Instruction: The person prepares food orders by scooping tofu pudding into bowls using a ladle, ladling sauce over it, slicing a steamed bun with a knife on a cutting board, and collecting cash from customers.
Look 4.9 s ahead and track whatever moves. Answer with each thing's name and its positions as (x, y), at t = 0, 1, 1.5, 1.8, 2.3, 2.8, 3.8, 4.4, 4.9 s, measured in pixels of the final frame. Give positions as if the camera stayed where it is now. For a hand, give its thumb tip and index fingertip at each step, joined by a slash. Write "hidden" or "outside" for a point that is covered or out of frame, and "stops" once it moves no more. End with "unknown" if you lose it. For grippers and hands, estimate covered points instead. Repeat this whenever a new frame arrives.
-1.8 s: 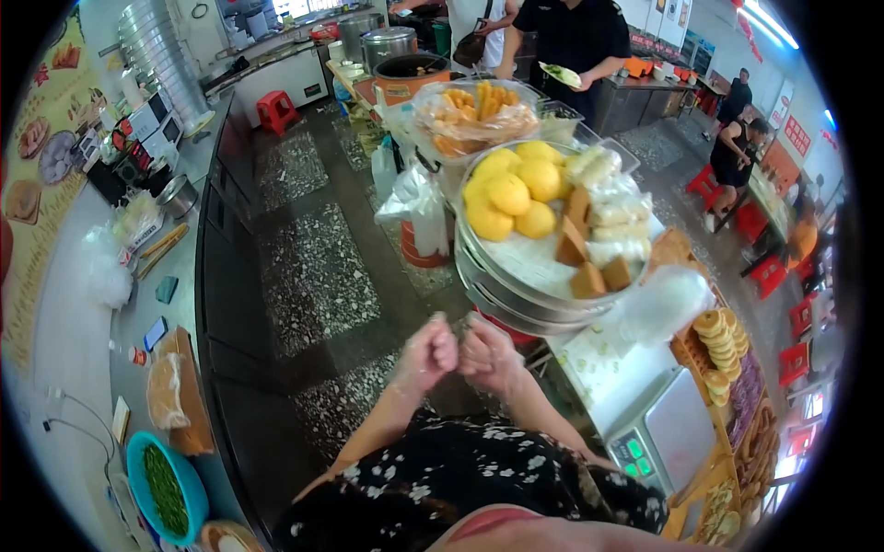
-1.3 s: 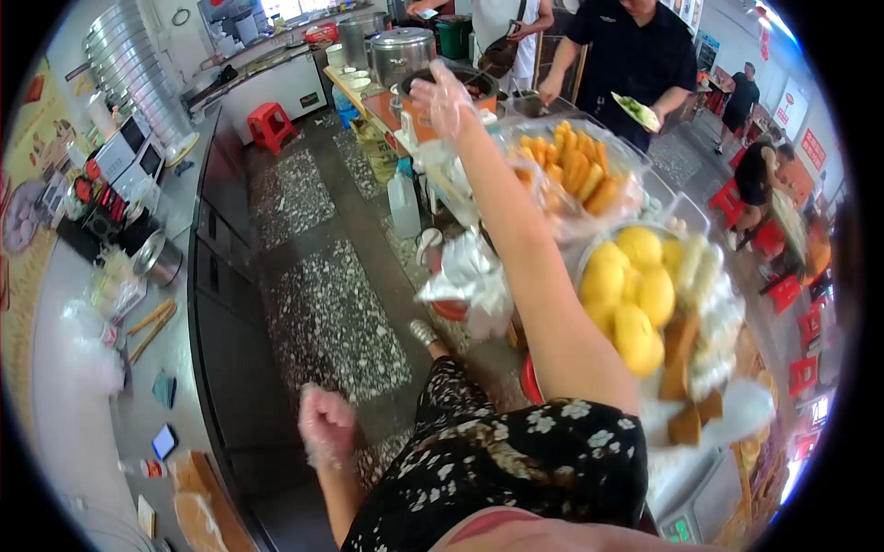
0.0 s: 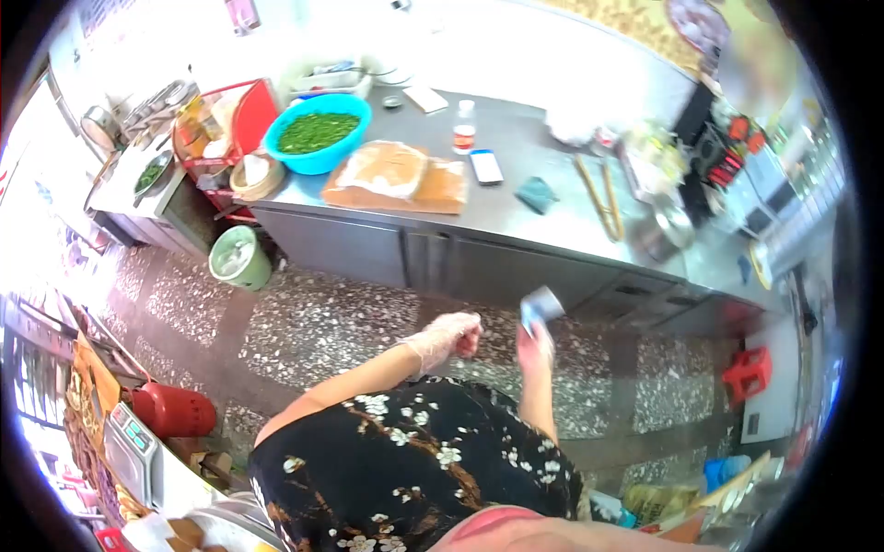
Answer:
blue banknote: (541, 305) (256, 131) (330, 49) (314, 59) stops
left hand: (486, 325)/(484, 337) (239, 98)/(249, 101) (270, 65)/(279, 64) (272, 77)/(279, 78) (273, 77)/(281, 76) (317, 51)/(319, 53) (311, 57)/(313, 59) (347, 69)/(348, 67) (345, 69)/(346, 67)
right hand: (546, 332)/(544, 327) (277, 103)/(278, 94) (337, 43)/(337, 41) (393, 82)/(394, 82) (385, 91)/(386, 94) (385, 94)/(385, 93) (375, 83)/(376, 82) (366, 88)/(368, 87) (361, 89)/(364, 88)

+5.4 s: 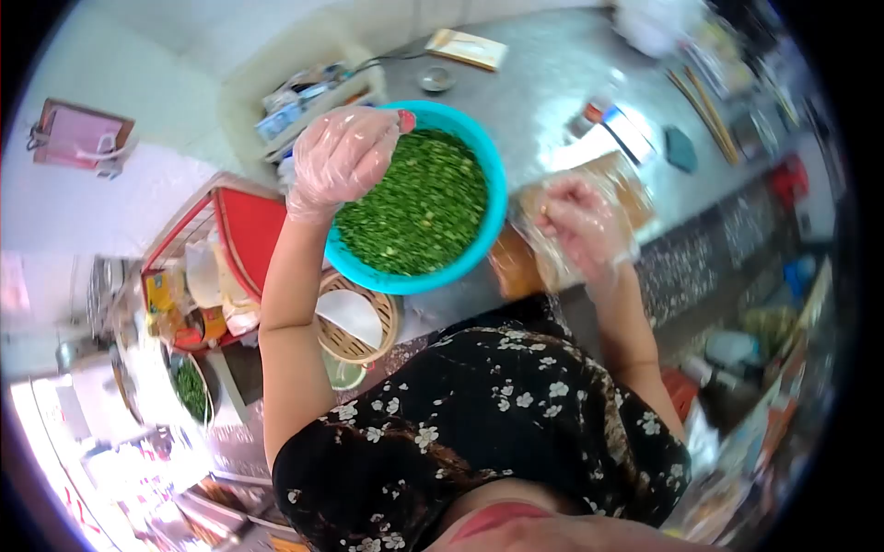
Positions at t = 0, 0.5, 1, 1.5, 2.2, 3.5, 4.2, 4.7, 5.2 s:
small coins: (544, 210) (744, 381) hidden hidden hidden hidden hidden hidden hidden
left hand: (387, 138)/(394, 134) (734, 388)/(736, 391) unknown
right hand: (552, 205)/(551, 191) (740, 388)/(739, 383) unknown

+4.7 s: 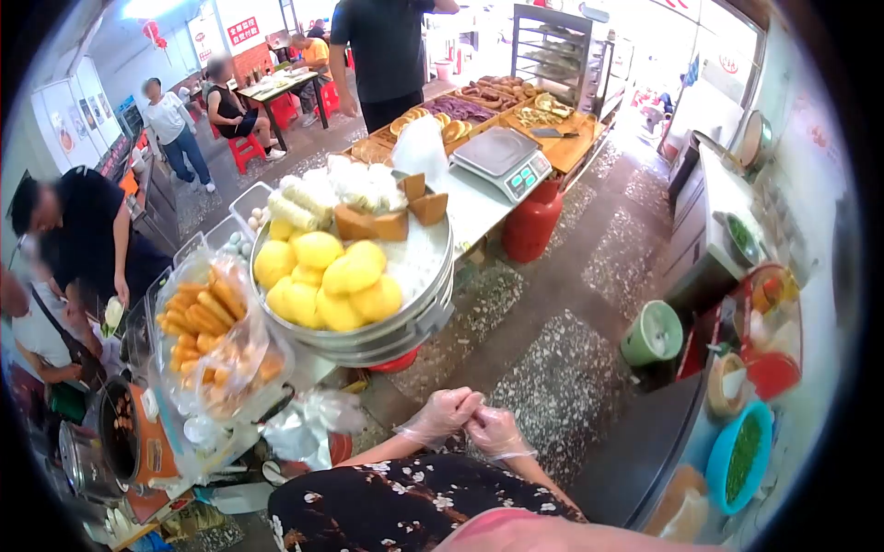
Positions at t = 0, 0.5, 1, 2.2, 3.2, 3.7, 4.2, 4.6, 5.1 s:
left hand: (480, 396)/(470, 404) (597, 232)/(587, 237) (603, 182)/(597, 189) (520, 319)/(517, 335) (405, 521)/(376, 522) outside unknown
right hand: (467, 418)/(471, 415) (591, 250)/(589, 252) (596, 161)/(593, 162) (503, 323)/(495, 327) outside outside unknown

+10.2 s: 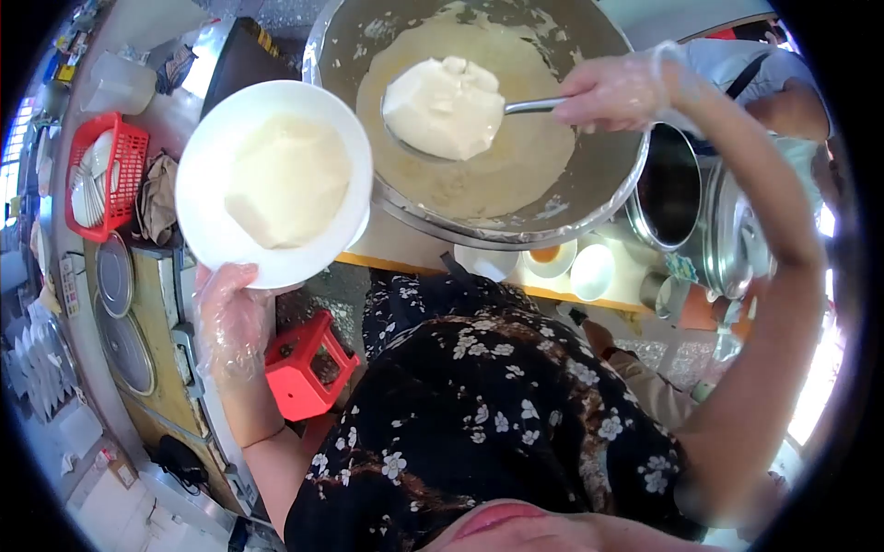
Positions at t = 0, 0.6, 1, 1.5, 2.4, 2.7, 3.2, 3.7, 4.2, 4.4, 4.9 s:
large flat steel ladle: (453, 109) (485, 96) (460, 62) (506, 33) outside (433, 50) (624, 182) (524, 279) (543, 239) (552, 218) (577, 151)
white bowl: (274, 184) (325, 139) (359, 121) (323, 154) (325, 155) (376, 131) (429, 122) (483, 143) (526, 223) (516, 228) (548, 228)
left hand: (247, 268)/(235, 216) (270, 228)/(273, 166) (306, 195)/(310, 139) (292, 259)/(273, 199) (306, 234)/(299, 183) (347, 193)/(351, 141) (372, 181)/(388, 141) (375, 181)/(404, 120) (447, 228)/(480, 186) (446, 235)/(475, 193) (493, 223)/(519, 195)
right hand: (556, 117)/(596, 126) (594, 123)/(637, 137) (627, 90)/(664, 115) (533, 76)/(547, 84) (510, 24)/(559, 45) (576, 93)/(627, 125) (619, 242)/(631, 238) (472, 274)/(475, 274) (527, 259)/(522, 256) (529, 259)/(519, 258) (522, 277)/(513, 274)

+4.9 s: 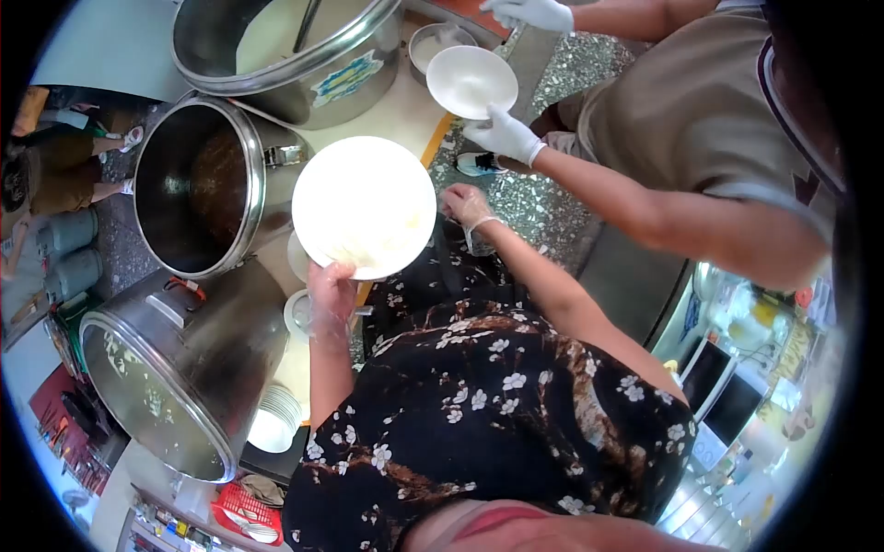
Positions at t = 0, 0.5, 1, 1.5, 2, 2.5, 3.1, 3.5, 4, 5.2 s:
white bowl: (363, 207) (380, 216) (420, 179) (435, 143) (418, 116) (457, 217) (566, 133) (618, 73) (644, 47) (652, 39)
small metal spoon: (466, 50) (466, 50) (501, 59) (483, 74) hidden hidden hidden hidden hidden hidden
small steel pot lid: hidden hidden hidden hidden hidden (737, 45) (737, 45) (737, 45) (767, 147) (726, 172)
left hand: (347, 269)/(334, 224) (367, 281)/(348, 231) (397, 228)/(387, 192) (415, 180)/(411, 152) (403, 154)/(404, 124) (418, 236)/(434, 211) (524, 135)/(548, 127) (585, 56)/(594, 58) (617, 21)/(619, 31) (627, 21)/(631, 30)
right hand: (444, 194)/(441, 200) (503, 86)/(503, 89) (540, 64)/(540, 73) (547, 87)/(545, 90) (505, 81)/(519, 71) (536, 292)/(535, 297) (618, 202)/(616, 204) (712, 86)/(719, 90) (748, 180)/(748, 183) (742, 137)/(739, 140)

